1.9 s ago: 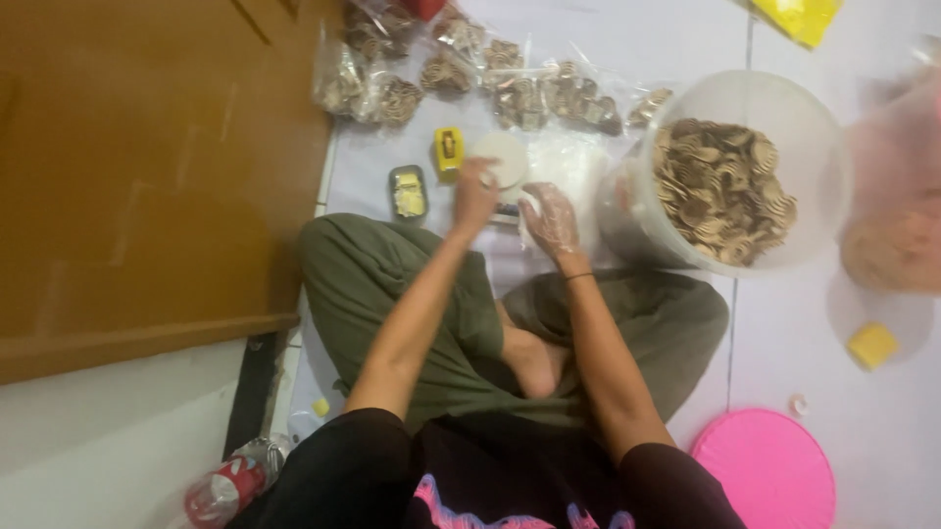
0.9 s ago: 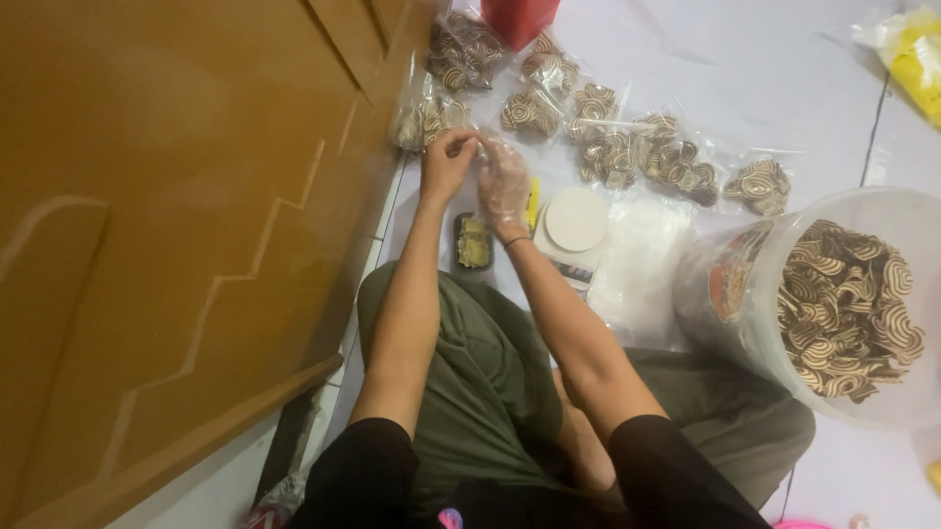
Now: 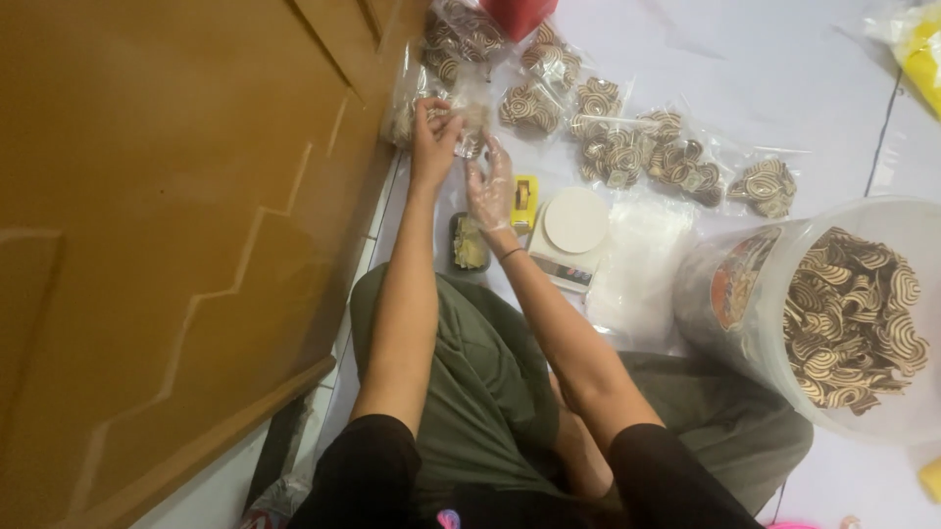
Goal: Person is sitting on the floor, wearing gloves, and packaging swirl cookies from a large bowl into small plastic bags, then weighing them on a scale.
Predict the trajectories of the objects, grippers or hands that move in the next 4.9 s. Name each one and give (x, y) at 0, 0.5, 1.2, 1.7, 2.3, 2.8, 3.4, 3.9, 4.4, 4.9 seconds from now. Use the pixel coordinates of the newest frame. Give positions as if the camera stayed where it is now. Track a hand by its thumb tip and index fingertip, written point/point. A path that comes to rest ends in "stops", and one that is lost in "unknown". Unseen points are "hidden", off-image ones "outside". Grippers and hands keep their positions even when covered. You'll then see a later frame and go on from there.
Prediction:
clear bag filled with swirl cookies: (469, 126) (469, 129) (490, 156) stops
small clear plastic bag: hidden hidden hidden (641, 258) (654, 280) (663, 288) (657, 278) (665, 309) (692, 362) (702, 356)
left hand: (459, 118)/(446, 104) (437, 135)/(439, 118) (579, 232)/(590, 216) (610, 312)/(620, 304) (616, 325)/(630, 284) (634, 312)/(637, 283) (639, 324)/(643, 316) (628, 318)/(627, 302) (679, 366)/(679, 298) (683, 345)/(675, 307)
right hand: (471, 159)/(485, 128) (450, 181)/(456, 141) (613, 282)/(643, 251) (616, 311)/(625, 310) (668, 293)/(669, 295) (703, 306)/(695, 304) (686, 282)/(681, 278) (738, 331)/(741, 320) (717, 345)/(706, 321) (748, 355)/(754, 350)

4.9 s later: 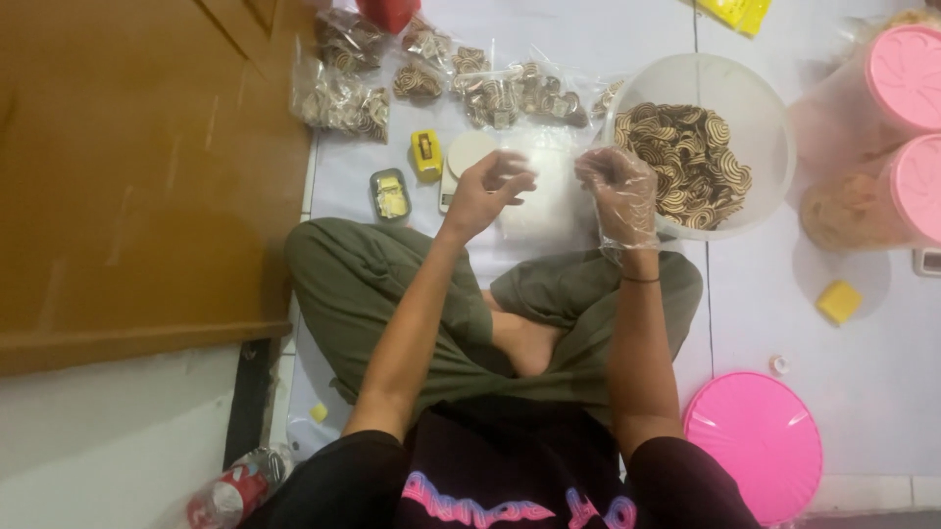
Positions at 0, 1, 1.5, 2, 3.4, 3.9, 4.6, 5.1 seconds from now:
small clear plastic bag: (551, 184) (524, 215) (528, 205) (534, 193) (521, 208) (532, 210) (535, 206) (542, 212)
left hand: (534, 178)/(527, 160) (519, 186)/(507, 199) (521, 206)/(522, 200) (493, 189)/(483, 168) (462, 170)/(461, 163) (513, 202)/(527, 206) (525, 188)/(527, 162) (533, 180)/(550, 200)
right hand: (576, 165)/(578, 160) (517, 199)/(523, 191) (525, 204)/(533, 167) (555, 176)/(556, 171) (563, 189)/(560, 190) (545, 216)/(555, 180) (639, 174)/(639, 158) (650, 166)/(644, 160)

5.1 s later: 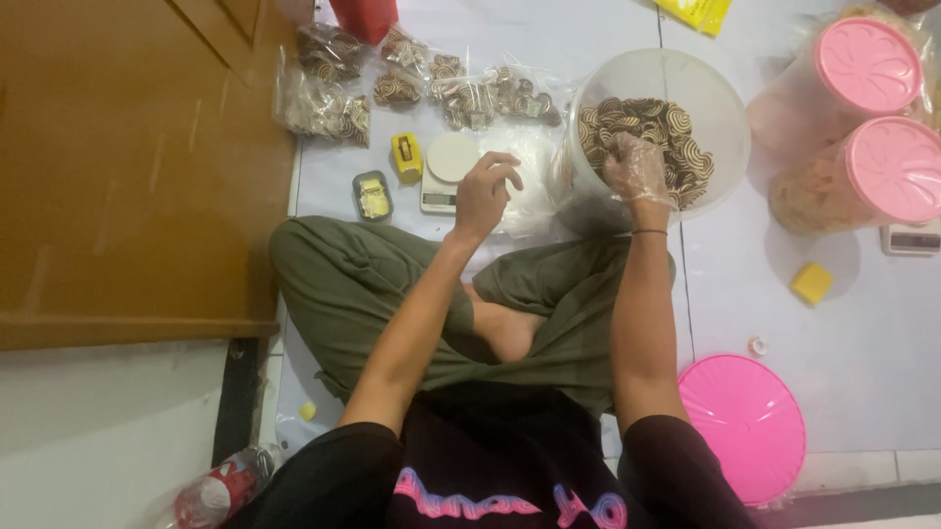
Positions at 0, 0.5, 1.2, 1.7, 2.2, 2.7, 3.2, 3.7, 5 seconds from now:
small clear plastic bag: (512, 203) (505, 207) (467, 221) (464, 221) (469, 222) (470, 219) (466, 219) (469, 222) (479, 226)
handful of swirl cookies: (617, 144) (613, 121) (514, 178) (516, 197) (517, 216) (510, 213) (504, 209) (503, 218) (525, 216)
left hand: (502, 173)/(518, 191) (505, 180)/(517, 151) (504, 186)/(508, 141) (497, 185)/(499, 139) (509, 182)/(518, 135) (519, 185)/(521, 134) (502, 180)/(506, 137) (501, 187)/(502, 144) (520, 192)/(523, 143)
right hand: (612, 159)/(607, 153) (623, 128)/(624, 129) (521, 175)/(532, 177) (567, 134)/(579, 126) (592, 165)/(590, 151) (590, 130)/(585, 117) (574, 143)/(561, 128) (590, 164)/(600, 145) (610, 125)/(608, 127)

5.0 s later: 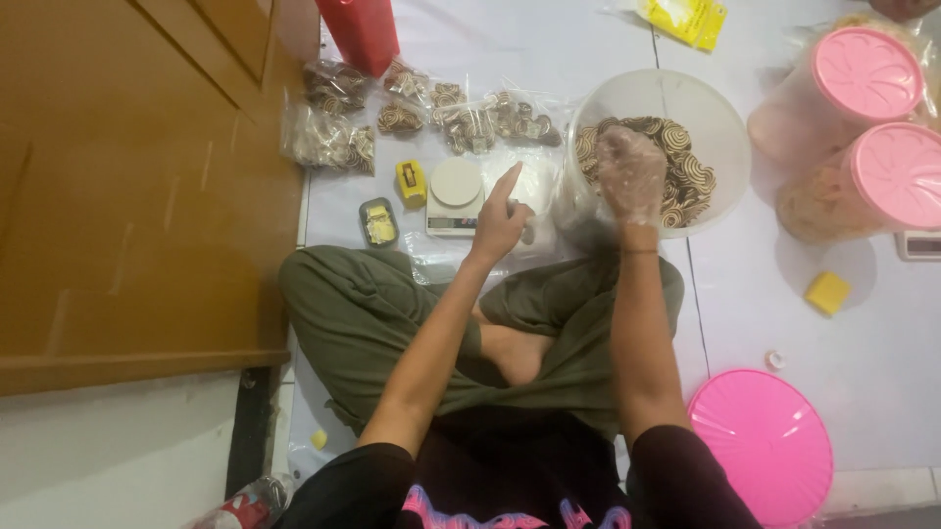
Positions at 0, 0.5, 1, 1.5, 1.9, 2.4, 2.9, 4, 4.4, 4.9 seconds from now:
handful of swirl cookies: hidden hidden hidden (625, 147) (559, 164) (514, 198) (516, 199) (523, 210) stops
left hand: (521, 211)/(522, 163) (524, 212)/(527, 166) (518, 213)/(519, 166) (522, 212)/(524, 164) (530, 212)/(528, 161) (515, 204)/(516, 151) (505, 195)/(506, 144) (527, 213)/(536, 162) (520, 218)/(525, 166) (518, 211)/(523, 158)
right hand: (606, 141)/(604, 143) (593, 178)/(596, 159) (606, 165)/(603, 159) (623, 153)/(622, 154) (553, 160)/(555, 146) (593, 146)/(594, 137) (578, 179)/(584, 172) (532, 196)/(542, 197) (598, 155)/(588, 145) (580, 186)/(587, 165)

